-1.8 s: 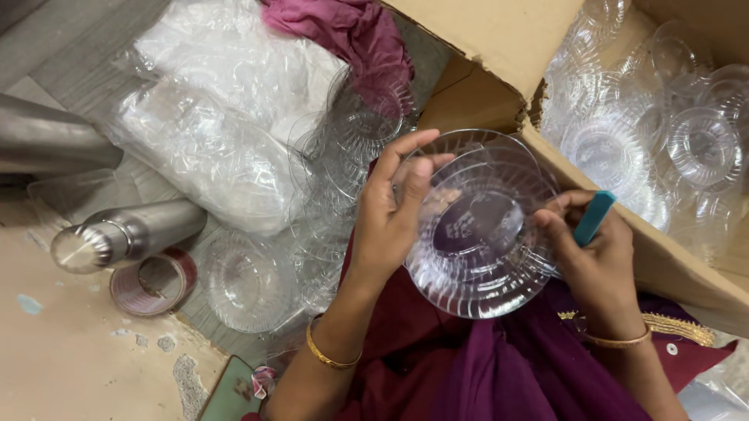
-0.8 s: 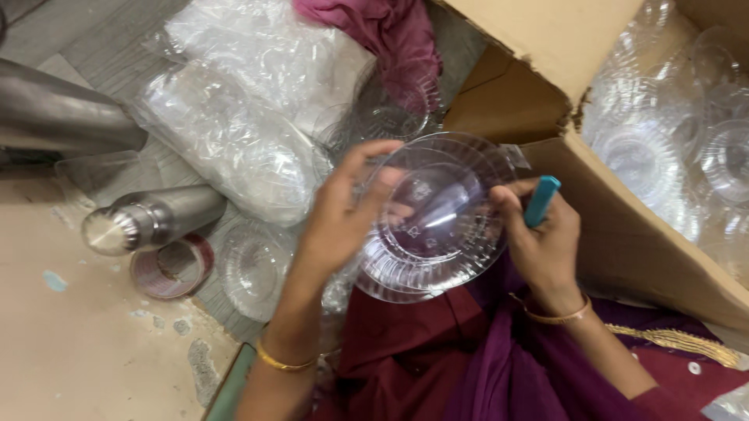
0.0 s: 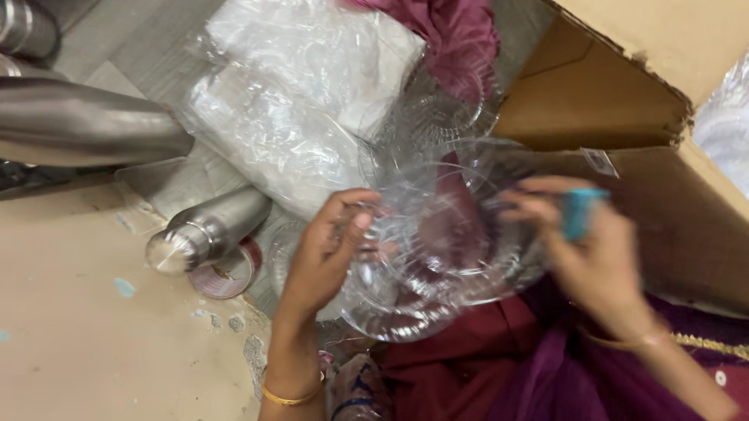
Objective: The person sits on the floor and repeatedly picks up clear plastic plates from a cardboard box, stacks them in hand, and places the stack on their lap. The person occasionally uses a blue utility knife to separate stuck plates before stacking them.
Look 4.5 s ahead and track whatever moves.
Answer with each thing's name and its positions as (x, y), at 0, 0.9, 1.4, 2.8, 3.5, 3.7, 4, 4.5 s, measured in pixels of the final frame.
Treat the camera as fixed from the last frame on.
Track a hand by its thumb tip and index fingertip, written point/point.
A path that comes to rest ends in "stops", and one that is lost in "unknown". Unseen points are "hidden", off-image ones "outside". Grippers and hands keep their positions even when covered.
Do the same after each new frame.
blue utility knife: (578, 213) (565, 219) hidden outside outside outside outside outside
stack of small clear plastic plates: (431, 243) (452, 240) (493, 271) (632, 312) (675, 405) outside (662, 393) (626, 350)
left hand: (363, 218)/(374, 200) (410, 217)/(415, 186) (431, 246)/(459, 186) (623, 249)/(632, 219) (730, 380)/(730, 353) (722, 386)/(729, 359) (708, 362)/(716, 345) (630, 287)/(671, 290)
right hand: (540, 206)/(537, 195) (529, 219)/(535, 204) (745, 136)/outside outside (697, 414)/(695, 389) outside/(696, 407) (700, 419)/(692, 396) (715, 419)/(742, 412)

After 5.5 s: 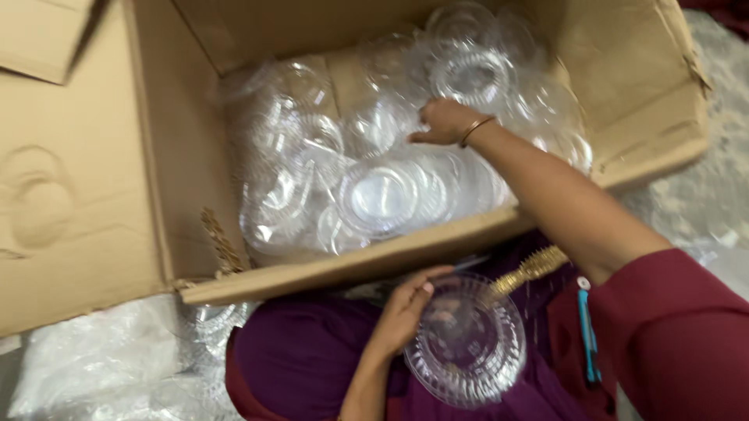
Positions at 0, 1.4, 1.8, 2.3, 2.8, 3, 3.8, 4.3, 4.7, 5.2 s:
stack of small clear plastic plates: (465, 340) (450, 324) (476, 335) (458, 311) (483, 331) (455, 323) (480, 313) (470, 335) (466, 344) (465, 334)
few nested clear plastic plates: hidden (565, 291) (527, 305) (592, 280) (494, 306) (515, 297) hidden hidden hidden hidden
left hand: (430, 285)/(449, 269) (409, 291)/(392, 311) (448, 292)/(431, 311) (397, 286)/(392, 300) (419, 291)/(428, 267) (410, 291)/(408, 262) (414, 287)/(411, 248) (436, 289)/(430, 269) (445, 303)/(442, 283) (439, 285)/(439, 287)
right hand: (403, 146)/(424, 128) (608, 302)/(594, 292) (558, 305)/(548, 288) (628, 293)/(618, 279) (528, 306)/(523, 276) (561, 289)/(553, 275) (517, 282)/(511, 241) (477, 301)/(482, 275) (491, 155)/(487, 137) (410, 207)/(392, 178)

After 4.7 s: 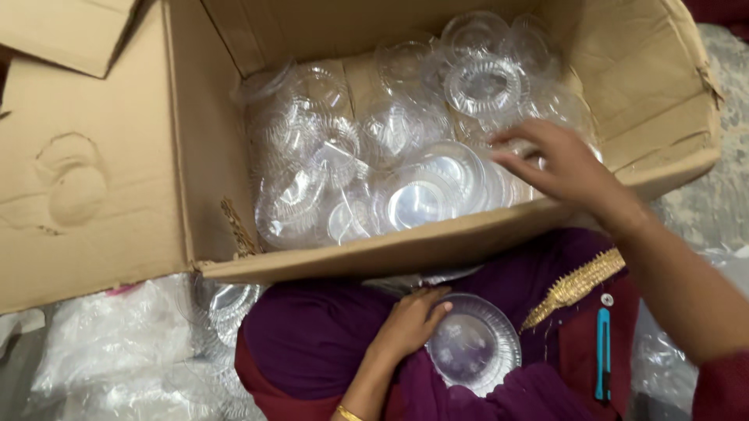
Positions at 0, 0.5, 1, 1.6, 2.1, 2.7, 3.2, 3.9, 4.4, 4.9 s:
stack of small clear plastic plates: (470, 345) (468, 334) (461, 333) (453, 318) stops
stack of large clear plastic plates: hidden (427, 212) (459, 164) (432, 190) (412, 207) (372, 139) (326, 164) (281, 174) (367, 333) (423, 369)
left hand: (451, 303)/(449, 284) (445, 286)/(445, 289) (432, 278)/(432, 275) (414, 287)/(416, 267) (305, 169)/(316, 155) (311, 176)/(294, 130) (302, 173)/(264, 149) (235, 208)/(224, 168) (306, 299)/(310, 251) (380, 364)/(411, 327)
right hand: (500, 159)/(497, 141) (419, 209)/(402, 181) (473, 143)/(470, 123) (436, 178)/(417, 159) (418, 191)/(397, 179) (437, 109)/(408, 78) (341, 154)/(308, 67) (403, 210)/(381, 188) (501, 194)/(485, 155) (474, 273)/(452, 250)

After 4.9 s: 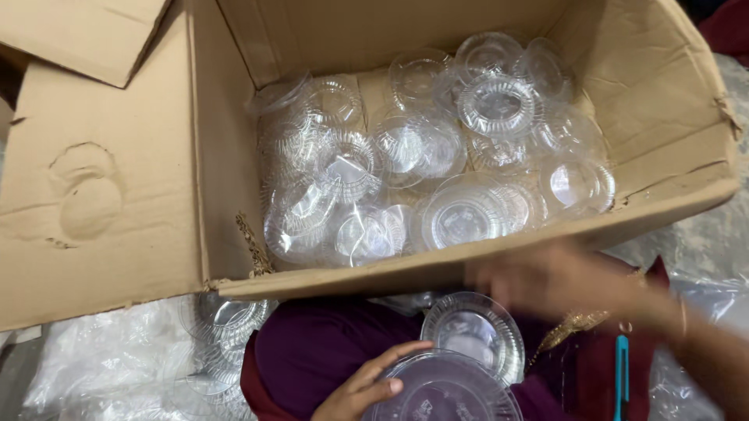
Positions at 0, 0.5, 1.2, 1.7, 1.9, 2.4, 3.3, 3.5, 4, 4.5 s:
stack of large clear plastic plates: (442, 394) (438, 370) outside outside outside outside outside outside outside outside
clear plastic plate: hidden hidden hidden hidden hidden hidden outside (454, 343) (413, 308) (568, 230)
left hand: (399, 388)/(428, 348) (395, 360)/(429, 347) (379, 364)/(415, 327) (403, 420)/(435, 368) outside/(418, 378) (353, 412)/(395, 381) (336, 418)/(389, 383) outside/(373, 390) (317, 393)/(330, 366) (278, 377)/(284, 345)
right hand: (497, 296)/(472, 270) (458, 232)/(441, 216) (473, 388)/(465, 313) (487, 406)/(483, 360) (550, 350)/(540, 335) outside/(461, 378) (463, 392)/(450, 357) (503, 319)/(489, 298) (487, 308)/(471, 285) (579, 280)/(587, 242)

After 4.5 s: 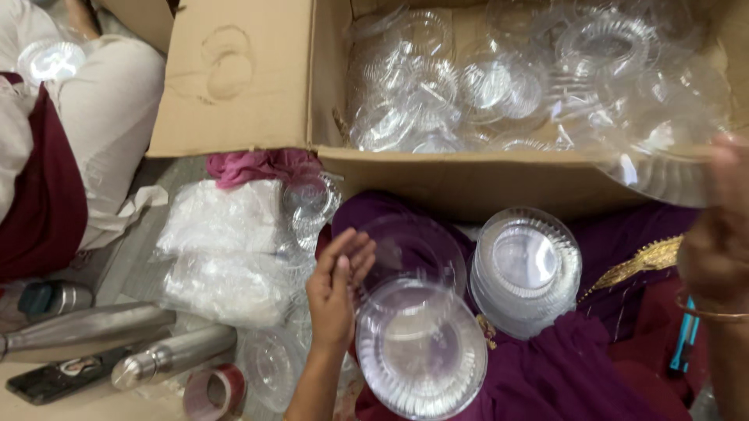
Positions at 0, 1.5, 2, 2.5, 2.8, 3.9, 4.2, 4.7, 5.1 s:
clear plastic plate: hidden (435, 305) (531, 243) hidden hidden hidden hidden hidden hidden
clear plastic plate: hidden hidden hidden (416, 289) (449, 280) hidden hidden hidden hidden
clear plastic plate: hidden hidden hidden hidden hidden (527, 263) (500, 287) (638, 239) hidden
clear plastic plate: hidden hidden hidden hidden hidden (426, 303) (445, 300) (437, 280) (468, 282)
left hand: (345, 256)/(353, 234) (375, 262)/(386, 253) (383, 296)/(371, 287) (354, 261)/(356, 255) (367, 273)/(365, 262) (380, 269)/(384, 247) (394, 268)/(419, 255) (402, 263)/(401, 272) (409, 265)/(420, 262)
right hand: (661, 188)/(680, 148) (507, 276)/(498, 261) (610, 235)/(607, 228) (495, 282)/(481, 253) (528, 261)/(521, 248) (585, 244)/(563, 232) (562, 260)/(549, 244) (693, 231)/(677, 227) (561, 270)/(554, 259)

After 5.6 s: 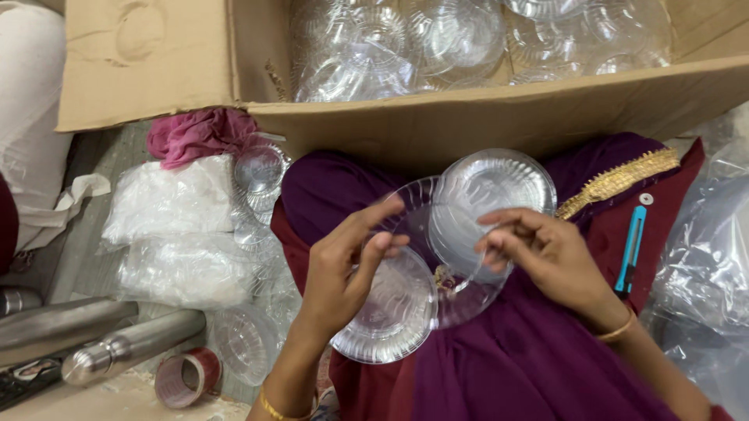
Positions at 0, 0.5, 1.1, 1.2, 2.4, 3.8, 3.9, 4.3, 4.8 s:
clear plastic plate: hidden hidden hidden hidden (396, 222) (469, 241) (478, 232) hidden hidden
clear plastic plate: hidden hidden hidden hidden hidden hidden hidden (403, 206) (486, 197)
left hand: (379, 230)/(384, 199) (381, 240)/(377, 226) (398, 239)/(398, 202) (395, 247)/(402, 203) (342, 199)/(360, 194) (398, 214)/(405, 204) (387, 208)/(395, 199) (353, 193)/(361, 193) (364, 244)/(355, 224)
right hand: (506, 235)/(493, 217) (482, 245)/(474, 220) (505, 215)/(498, 210) (520, 212)/(514, 208) (535, 214)/(545, 181) (536, 209)/(529, 197) (552, 202)/(545, 191) (538, 214)/(538, 184) (548, 211)/(538, 200)

